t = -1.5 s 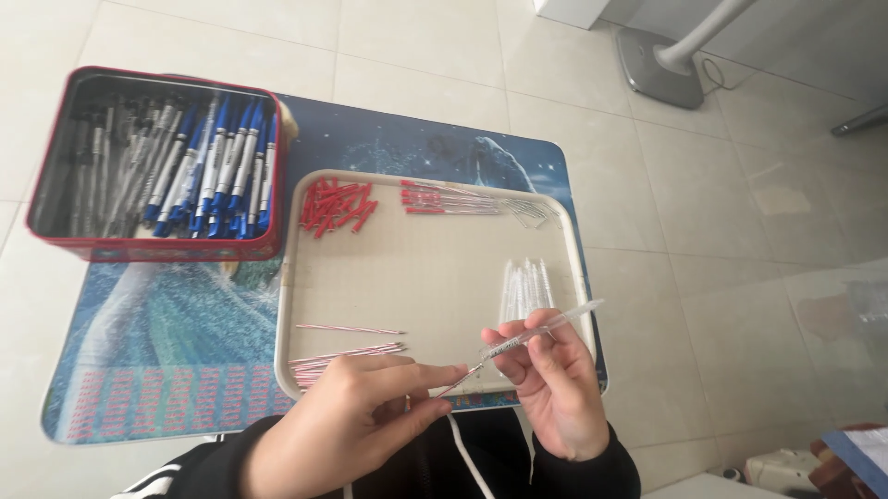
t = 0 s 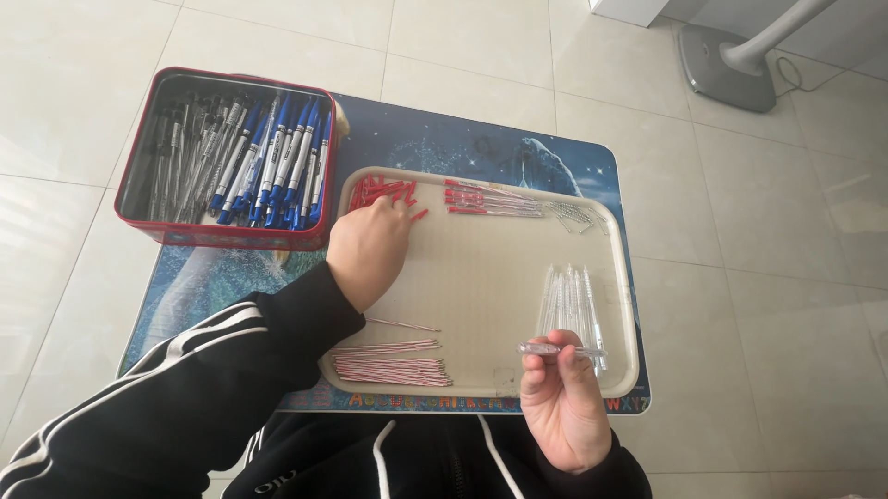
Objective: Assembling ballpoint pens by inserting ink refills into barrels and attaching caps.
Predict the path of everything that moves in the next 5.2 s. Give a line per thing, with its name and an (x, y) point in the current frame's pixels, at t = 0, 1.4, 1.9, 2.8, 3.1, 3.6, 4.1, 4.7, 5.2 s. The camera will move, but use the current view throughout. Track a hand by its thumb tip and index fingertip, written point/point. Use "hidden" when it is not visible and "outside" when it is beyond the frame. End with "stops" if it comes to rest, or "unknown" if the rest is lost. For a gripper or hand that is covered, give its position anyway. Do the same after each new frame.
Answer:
clear pen barrel: (562, 351) (549, 368) (555, 376) (563, 386) (556, 381) (564, 369) (501, 232) (493, 215) (493, 215)
red ink refill: (394, 324) (394, 324) (394, 324) (394, 324) (394, 324) (394, 324) (394, 324) (394, 324) (394, 294)
red pen cap: hidden (514, 380) (525, 385) (519, 395) (514, 389) (507, 370) (477, 228) (464, 213) (464, 213)
left hand: (386, 229)/(409, 224) (474, 395)/(514, 371) (467, 395)/(509, 381) (478, 399)/(508, 385) (471, 391)/(505, 376) (500, 384)/(506, 368) (457, 220)/(449, 228) (396, 326)/(393, 309) (379, 301)/(368, 307)
right hand: (569, 352)/(555, 339) (527, 371)/(520, 371) (530, 381)/(520, 372) (529, 395)/(514, 382) (529, 386)/(515, 376) (513, 372)/(503, 354) (537, 368)/(521, 326) (603, 366)/(587, 338) (607, 239)/(608, 236)

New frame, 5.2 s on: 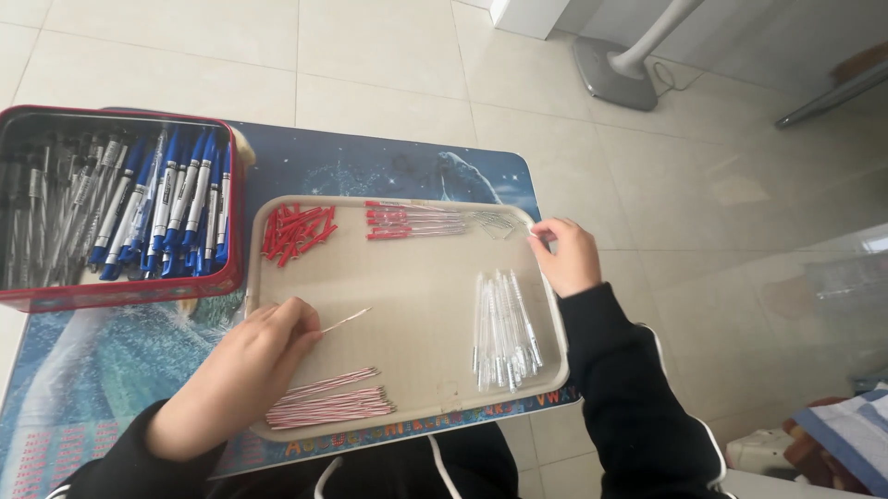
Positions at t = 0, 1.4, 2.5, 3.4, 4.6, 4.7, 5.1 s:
clear pen barrel: hidden hidden hidden (573, 318) (478, 349) (485, 348) (489, 353)
red ink refill: (327, 328) (404, 429) (452, 423) (431, 422) (447, 370) (480, 357) (485, 362)
small metal spring: hidden (504, 368) (473, 407) (457, 395) hidden hidden hidden
left hand: (315, 335)/(305, 343) (389, 446)/(433, 403) (423, 456)/(455, 419) (408, 448)/(441, 408) (400, 349)/(404, 315) (356, 280)/(349, 274) (286, 244)/(301, 246)
right hand: (533, 240)/(533, 237) (510, 361)/(496, 365) (474, 419)/(458, 400) (554, 342)/(546, 324) (483, 353)/(468, 340) (495, 351)/(480, 337) (495, 355)/(481, 343)

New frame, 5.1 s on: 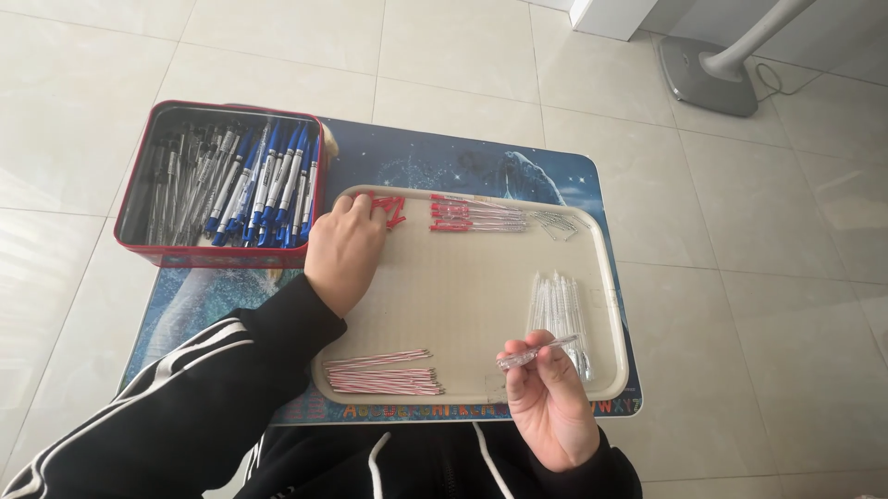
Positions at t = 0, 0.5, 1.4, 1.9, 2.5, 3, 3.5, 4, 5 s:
clear pen barrel: (538, 351) (538, 349) (517, 381) (512, 379) (515, 389) (513, 389) (511, 390) (512, 391) (478, 225)
red pen cap: hidden (446, 286) (479, 391) (474, 384) (475, 394) (476, 393) (475, 392) (473, 396) (449, 224)
left hand: (356, 230)/(369, 233) (418, 282)/(415, 290) (462, 415)/(478, 385) (452, 387)/(485, 373) (451, 393)/(477, 391) (448, 391)/(470, 389) (446, 392)/(463, 392) (444, 393)/(461, 397) (420, 213)/(423, 222)
right hand: (544, 354)/(531, 340) (537, 353)/(526, 337) (506, 385)/(491, 379) (511, 380)/(498, 377) (506, 397)/(493, 384) (507, 397)/(491, 379) (499, 397)/(486, 379) (498, 403)/(485, 378) (513, 361)/(505, 322)

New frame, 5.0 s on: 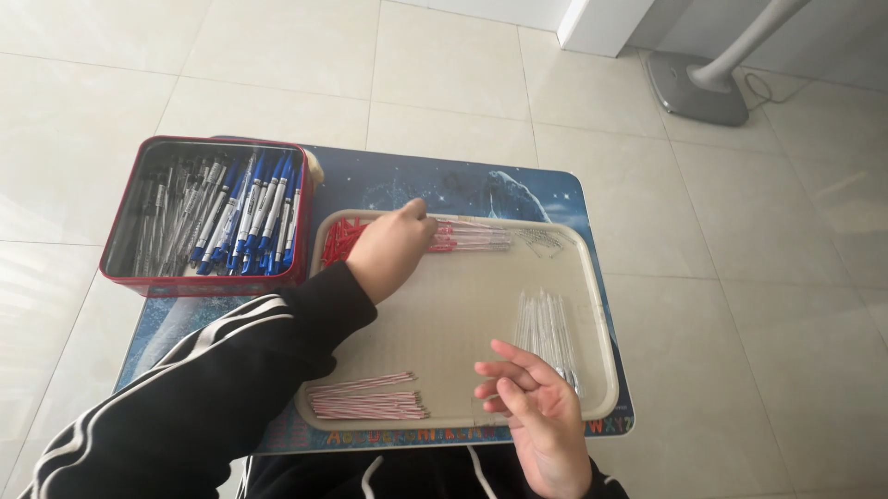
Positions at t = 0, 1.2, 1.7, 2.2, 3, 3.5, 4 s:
red ink refill: hidden (373, 376) (367, 351) (362, 373) (428, 406) (435, 414) (433, 401)
left hand: (409, 237)/(412, 246) (378, 373)/(364, 374) (369, 350)/(360, 359) (381, 373)/(398, 361) (417, 410)/(436, 396) (421, 412)/(447, 404) (411, 399)/(438, 395)
right hand: (500, 385)/(493, 345) (601, 269)/(599, 264) (558, 254)/(555, 256) (550, 326)/(539, 329) (478, 413)/(468, 400) (498, 424)/(516, 337) (575, 359)/(583, 357)

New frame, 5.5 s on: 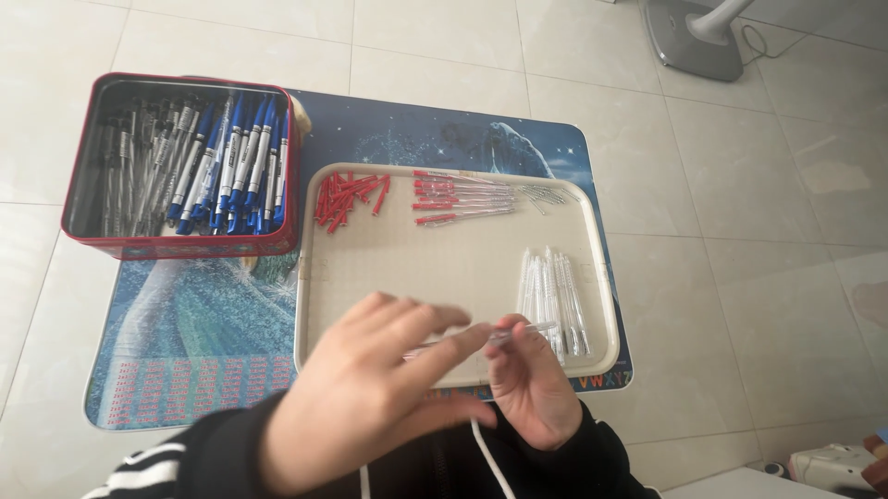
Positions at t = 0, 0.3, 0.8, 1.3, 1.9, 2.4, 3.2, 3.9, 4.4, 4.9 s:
clear pen barrel: (520, 333) (542, 334) (539, 332) (533, 337) (531, 345) (518, 351) (519, 367) (528, 373) (519, 387) (521, 382)
red ink refill: (479, 338) (532, 335) (526, 330) (521, 335) hidden hidden hidden hidden hidden hidden
red pen cap: hidden hidden (401, 227) (440, 340) (456, 348) (468, 359) (475, 376) (482, 383) (475, 392) (470, 391)
left hand: (487, 396)/(484, 328) (393, 213)/(371, 214) (381, 239)/(370, 252) (419, 349)/(424, 353) (434, 352)/(439, 353) (448, 378)/(443, 367) (446, 384)/(477, 374) (448, 382)/(467, 387) (438, 396)/(450, 391) (444, 416)/(448, 393)
right hand: (518, 330)/(501, 328) (552, 327)/(530, 323) (552, 326)/(516, 317) (544, 331)/(509, 323) (538, 339)/(500, 333) (522, 344)/(484, 345) (500, 372)/(479, 365) (497, 387)/(470, 372) (488, 398)/(463, 380) (491, 392)/(468, 381)

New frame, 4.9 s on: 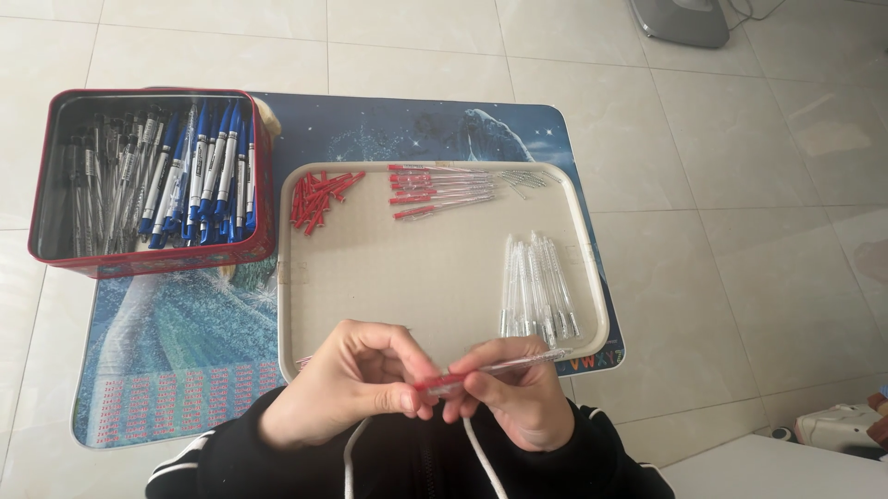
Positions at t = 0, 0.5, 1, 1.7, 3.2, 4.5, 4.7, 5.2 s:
clear pen barrel: (495, 370) (471, 228) (442, 208) (429, 210) stops
clear pen barrel: hidden hidden hidden hidden (538, 284) (561, 284) (580, 293) (531, 307)
red ink refill: hidden hidden hidden hidden (441, 379) (428, 363) (425, 364) (413, 350)
red pen cap: (443, 384) (426, 232) (412, 211) (398, 211) stops
small metal spring: hidden hidden hidden hidden (484, 376) (465, 360) (462, 357) (447, 342)
left hand: (423, 410)/(429, 387) (400, 236)/(424, 241) (399, 208)/(384, 217) (367, 343)/(354, 347) (433, 405)/(468, 371) (409, 372)/(445, 355) (404, 371)/(443, 353) (389, 356)/(427, 344)
right hand: (473, 382)/(451, 372) (474, 353)/(460, 307) (495, 354)/(479, 315) (598, 228)/(594, 225) (495, 387)/(489, 370) (568, 311)/(568, 293) (582, 302)/(573, 288) (531, 312)/(509, 315)

